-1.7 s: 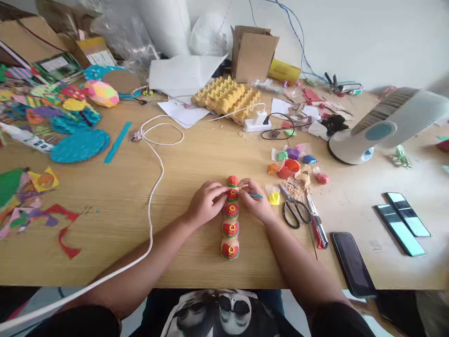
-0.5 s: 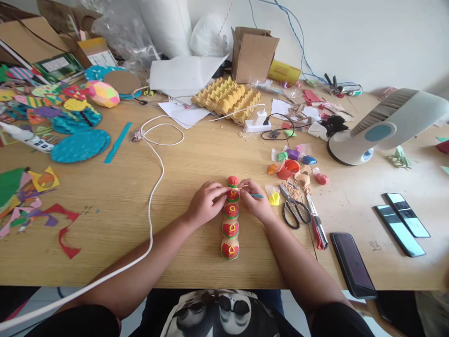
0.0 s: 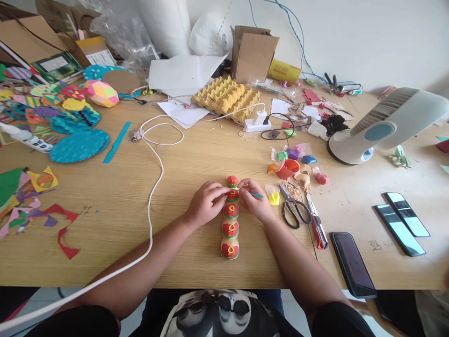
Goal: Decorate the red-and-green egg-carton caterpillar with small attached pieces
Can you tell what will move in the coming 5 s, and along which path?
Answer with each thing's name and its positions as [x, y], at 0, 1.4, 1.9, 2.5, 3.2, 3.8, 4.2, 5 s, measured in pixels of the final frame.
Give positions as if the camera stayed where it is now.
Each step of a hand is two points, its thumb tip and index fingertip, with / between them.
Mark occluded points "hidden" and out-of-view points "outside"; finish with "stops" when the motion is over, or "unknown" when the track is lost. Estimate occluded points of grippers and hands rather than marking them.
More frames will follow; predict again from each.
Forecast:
thin blue sculpting tool: [253, 195] [253, 194] [267, 188] [261, 183] [254, 177] [246, 185] [244, 187] [242, 189]
small bag of yellow clay: [274, 198] [274, 198] [272, 195] [270, 192] [245, 194] [240, 202] stops
left hand: [226, 195]/[233, 190] [225, 195]/[232, 190] [222, 191]/[229, 187] [220, 190]/[227, 186] [222, 192]/[226, 187] [226, 196]/[228, 195] [228, 199]/[232, 196] [225, 196]/[226, 197]
right hand: [240, 188]/[239, 187] [239, 190]/[237, 188] [259, 176]/[255, 177] [267, 190]/[277, 187] [234, 198]/[242, 191] [230, 206]/[235, 198] [229, 210]/[235, 201] [228, 211]/[234, 203]

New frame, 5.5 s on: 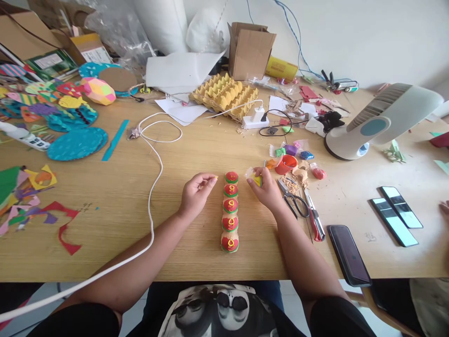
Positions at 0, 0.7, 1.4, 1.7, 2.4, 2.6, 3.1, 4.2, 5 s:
small bag of yellow clay: [257, 179] [263, 182] [261, 179] [265, 177] [238, 195] [237, 200] [236, 201] [234, 200] [233, 204]
small yellow clay piece: hidden hidden [223, 184] [216, 177] [223, 180] [223, 181] [221, 181] [220, 178] [216, 182]
left hand: [215, 180]/[215, 178] [225, 189]/[229, 189] [220, 184]/[223, 184] [208, 174]/[216, 177] [227, 195]/[222, 180] [227, 194]/[224, 181] [228, 195]/[221, 180] [229, 199]/[220, 180] [227, 198]/[217, 182]
right hand: [249, 180]/[254, 177] [227, 198]/[227, 188] [259, 177]/[258, 177] [268, 169]/[265, 171] [234, 191]/[232, 190] [233, 192]/[231, 191] [233, 193]/[232, 195] [232, 196]/[233, 199] [231, 196]/[232, 200]

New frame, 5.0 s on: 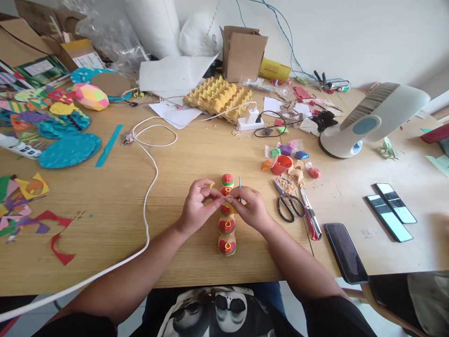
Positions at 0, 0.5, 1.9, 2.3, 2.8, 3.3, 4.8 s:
thin blue sculpting tool: [240, 187] [275, 171] [252, 174] [247, 181] [246, 189] [245, 190] [236, 188]
small bag of yellow clay: [228, 206] [254, 186] [305, 165] stops
small yellow clay piece: [211, 184] [212, 177] hidden hidden hidden [233, 194] [224, 197]
left hand: [223, 200]/[212, 185] [222, 198]/[212, 178] [196, 183]/[216, 181] [209, 187]/[219, 183] [214, 190]/[219, 183] [217, 192]/[222, 185] [225, 199]/[227, 190]
right hand: [226, 198]/[228, 202] [256, 178]/[253, 180] [245, 179]/[242, 187] [235, 184]/[236, 189] [236, 185]/[236, 195] [235, 186]/[235, 197] [226, 197]/[228, 203]

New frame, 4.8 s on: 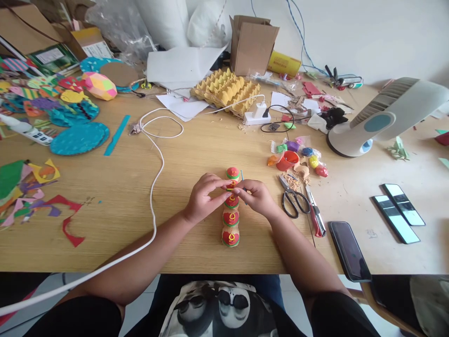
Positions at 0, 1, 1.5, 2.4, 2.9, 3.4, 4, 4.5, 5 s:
left hand: [230, 192]/[233, 182] [230, 192]/[233, 187] [231, 193]/[233, 188] [231, 193]/[232, 191] [230, 193]/[233, 190] [231, 194]/[233, 192] [229, 194]/[236, 187] [229, 191]/[231, 189] [230, 191]/[230, 188]

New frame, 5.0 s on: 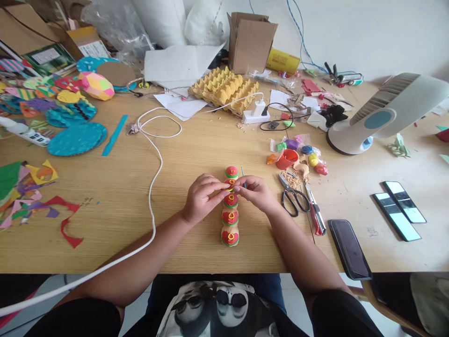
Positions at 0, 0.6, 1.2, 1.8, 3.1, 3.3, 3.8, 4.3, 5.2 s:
red-and-green egg-carton caterpillar: [230, 207] [230, 207] [230, 210] [230, 219] stops
thin blue sculpting tool: [244, 180] [255, 167] [251, 166] [248, 173] stops
small yellow clay piece: [232, 187] [243, 173] [235, 169] [232, 178] stops
left hand: [228, 190]/[229, 187] [224, 181]/[226, 177] [219, 175]/[224, 161] [224, 181]/[228, 179] stops
right hand: [233, 189]/[234, 188] [243, 169]/[242, 172] [236, 169]/[235, 170] [235, 178]/[234, 177] [235, 177]/[231, 177] [235, 178]/[231, 176] [235, 177]/[231, 177] [242, 173]/[238, 184] [238, 174]/[234, 178]

